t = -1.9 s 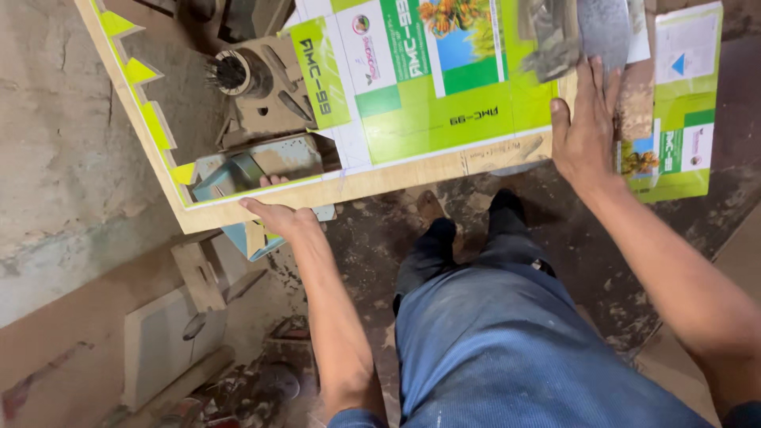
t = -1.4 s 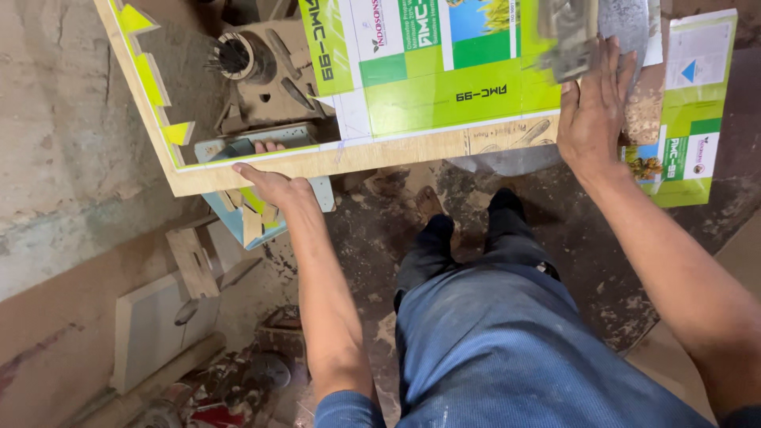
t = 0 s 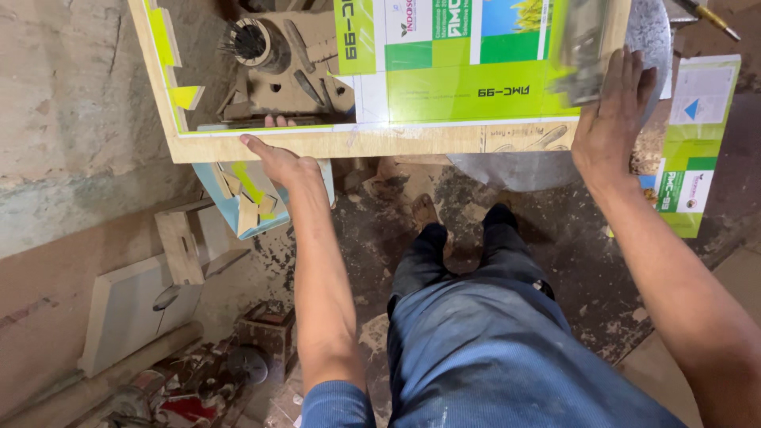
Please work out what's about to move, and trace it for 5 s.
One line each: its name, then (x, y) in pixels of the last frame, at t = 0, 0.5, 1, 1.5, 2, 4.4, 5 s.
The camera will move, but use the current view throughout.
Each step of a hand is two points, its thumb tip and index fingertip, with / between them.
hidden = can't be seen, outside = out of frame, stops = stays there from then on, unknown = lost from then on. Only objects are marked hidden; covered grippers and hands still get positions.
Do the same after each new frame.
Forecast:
plywood die board with green carton template: (407, 17) (412, 20) (413, 30) (409, 27) (405, 21) (431, 130) (449, 115)
left hand: (241, 141)/(259, 127) (242, 137)/(260, 123) (243, 135)/(257, 124) (245, 142)/(263, 125) (243, 140)/(259, 127) (232, 266)/(213, 277) (294, 289)/(270, 281)
right hand: (594, 90)/(622, 53) (596, 91)/(621, 52) (594, 88)/(619, 54) (601, 83)/(625, 42) (588, 77)/(617, 38) (615, 13)/outside (584, 20)/outside

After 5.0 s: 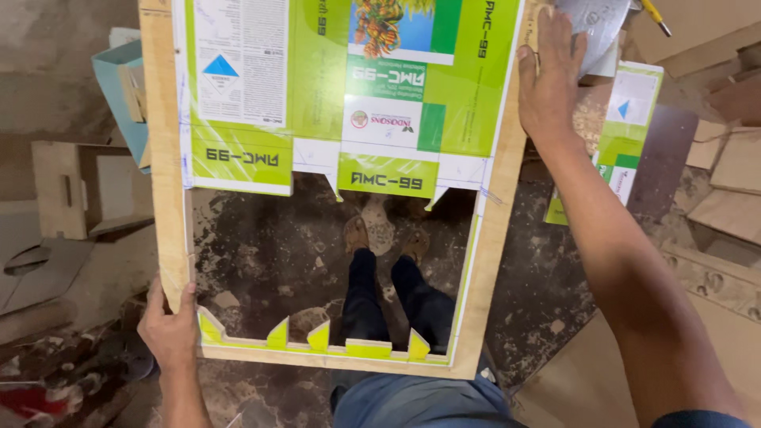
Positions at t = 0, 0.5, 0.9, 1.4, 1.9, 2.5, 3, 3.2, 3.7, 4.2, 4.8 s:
plywood die board with green carton template: (383, 122) (389, 121) (388, 135) (386, 119) (388, 119) (387, 124) (393, 110) (387, 113) (384, 115) (383, 111) (385, 103)
left hand: (192, 281)/(164, 270) (190, 280)/(164, 266) (202, 292)/(176, 279) (185, 274)/(159, 259) (190, 277)/(166, 263) (195, 278)/(170, 266) (131, 310)/(146, 285) (195, 331)/(223, 304) (211, 318)/(239, 307) (212, 315)/(241, 306) (206, 306)/(236, 296)
right hand: (529, 52)/(549, 14) (530, 53)/(550, 13) (529, 58)/(548, 21) (531, 54)/(553, 16) (532, 51)/(552, 12) (524, 69)/(547, 31) (529, 60)/(552, 22) (523, 61)/(544, 23) (503, 141)/(521, 109) (503, 136)/(522, 103) (503, 132)/(524, 99)

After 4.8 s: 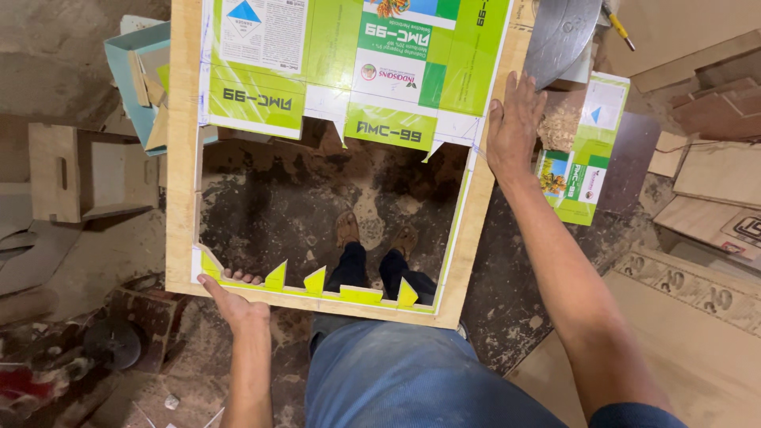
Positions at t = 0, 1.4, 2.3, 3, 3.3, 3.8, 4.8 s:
plywood die board with green carton template: (389, 76) (390, 74) (389, 69) (389, 67) (386, 68) (386, 64) (387, 58)
right hand: (495, 104)/(513, 75) (499, 99)/(516, 70) (499, 95)/(517, 66) (501, 93)/(518, 64) (499, 93)/(516, 64) (499, 90)/(517, 61) (501, 84)/(519, 55)

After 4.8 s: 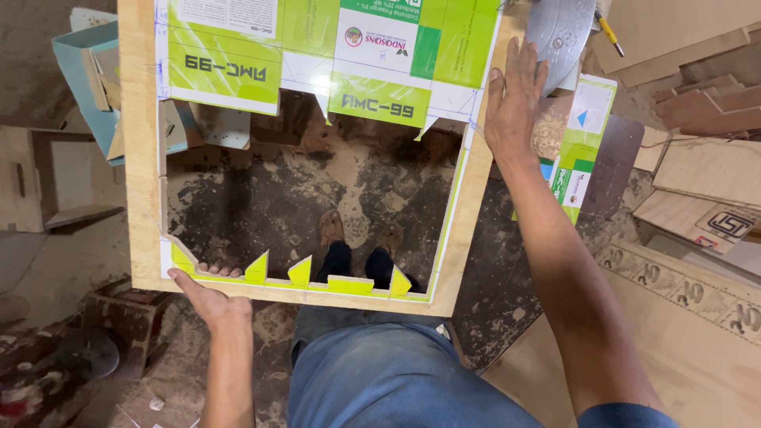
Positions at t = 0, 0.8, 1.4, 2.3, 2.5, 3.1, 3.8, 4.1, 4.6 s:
plywood die board with green carton template: (376, 42) (376, 35) (375, 32) (374, 29) (376, 27) (375, 28) (374, 26) (372, 19) (373, 18)
left hand: (167, 274)/(204, 272) (162, 271)/(199, 269) (161, 270)/(198, 268) (158, 269)/(194, 264) (155, 264)/(193, 263) (156, 261)/(193, 259) (155, 266)/(193, 263) (154, 262)/(193, 262) (151, 258)/(189, 256)
right hand: (496, 71)/(516, 40) (497, 67)/(517, 36) (496, 63)/(516, 31) (496, 59)/(516, 28) (499, 60)/(520, 29) (496, 61)/(515, 27) (497, 53)/(516, 19) (496, 50)/(516, 17) (497, 48)/(506, 32)

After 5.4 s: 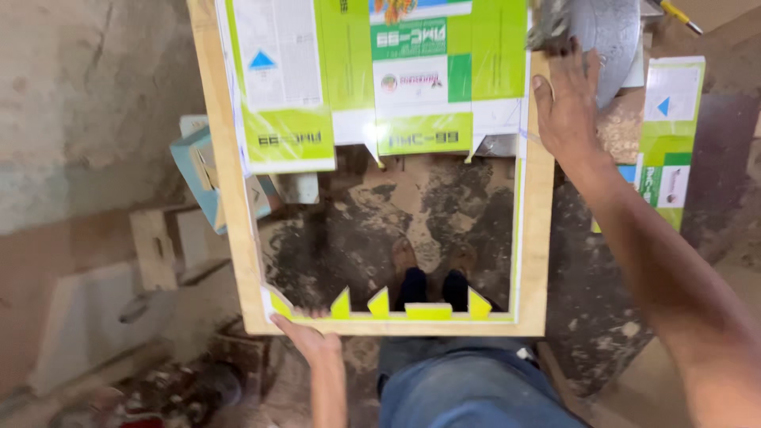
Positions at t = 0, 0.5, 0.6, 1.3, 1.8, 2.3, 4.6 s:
plywood die board with green carton template: (410, 82) (414, 75) (416, 71) (414, 64) (412, 62) (415, 59) (411, 102)
left hand: (270, 316)/(297, 308) (262, 310)/(292, 307) (265, 309)/(293, 306) (263, 303)/(290, 297) (258, 302)/(286, 297) (257, 300)/(283, 295) (309, 303)/(322, 306)
right hand: (539, 76)/(551, 46) (543, 75)/(552, 53) (545, 74)/(552, 51) (545, 69)/(546, 55) (542, 66)/(556, 31) (548, 62)/(567, 30) unknown

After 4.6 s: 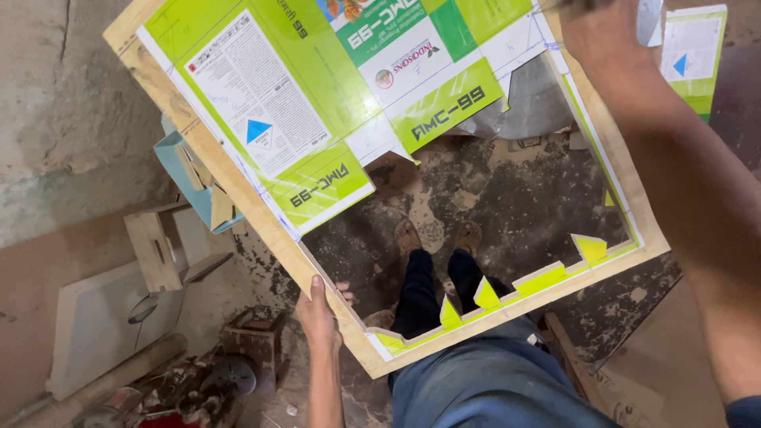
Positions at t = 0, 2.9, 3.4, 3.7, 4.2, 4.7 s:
plywood die board with green carton template: (407, 65) (420, 54) (423, 63) (426, 69) (455, 101) (495, 130)
left hand: (315, 278)/(328, 281) (344, 281)/(359, 281) (244, 239)/(237, 240) (176, 110)/(156, 115) (243, 207)/(239, 215) (343, 269)/(347, 269)

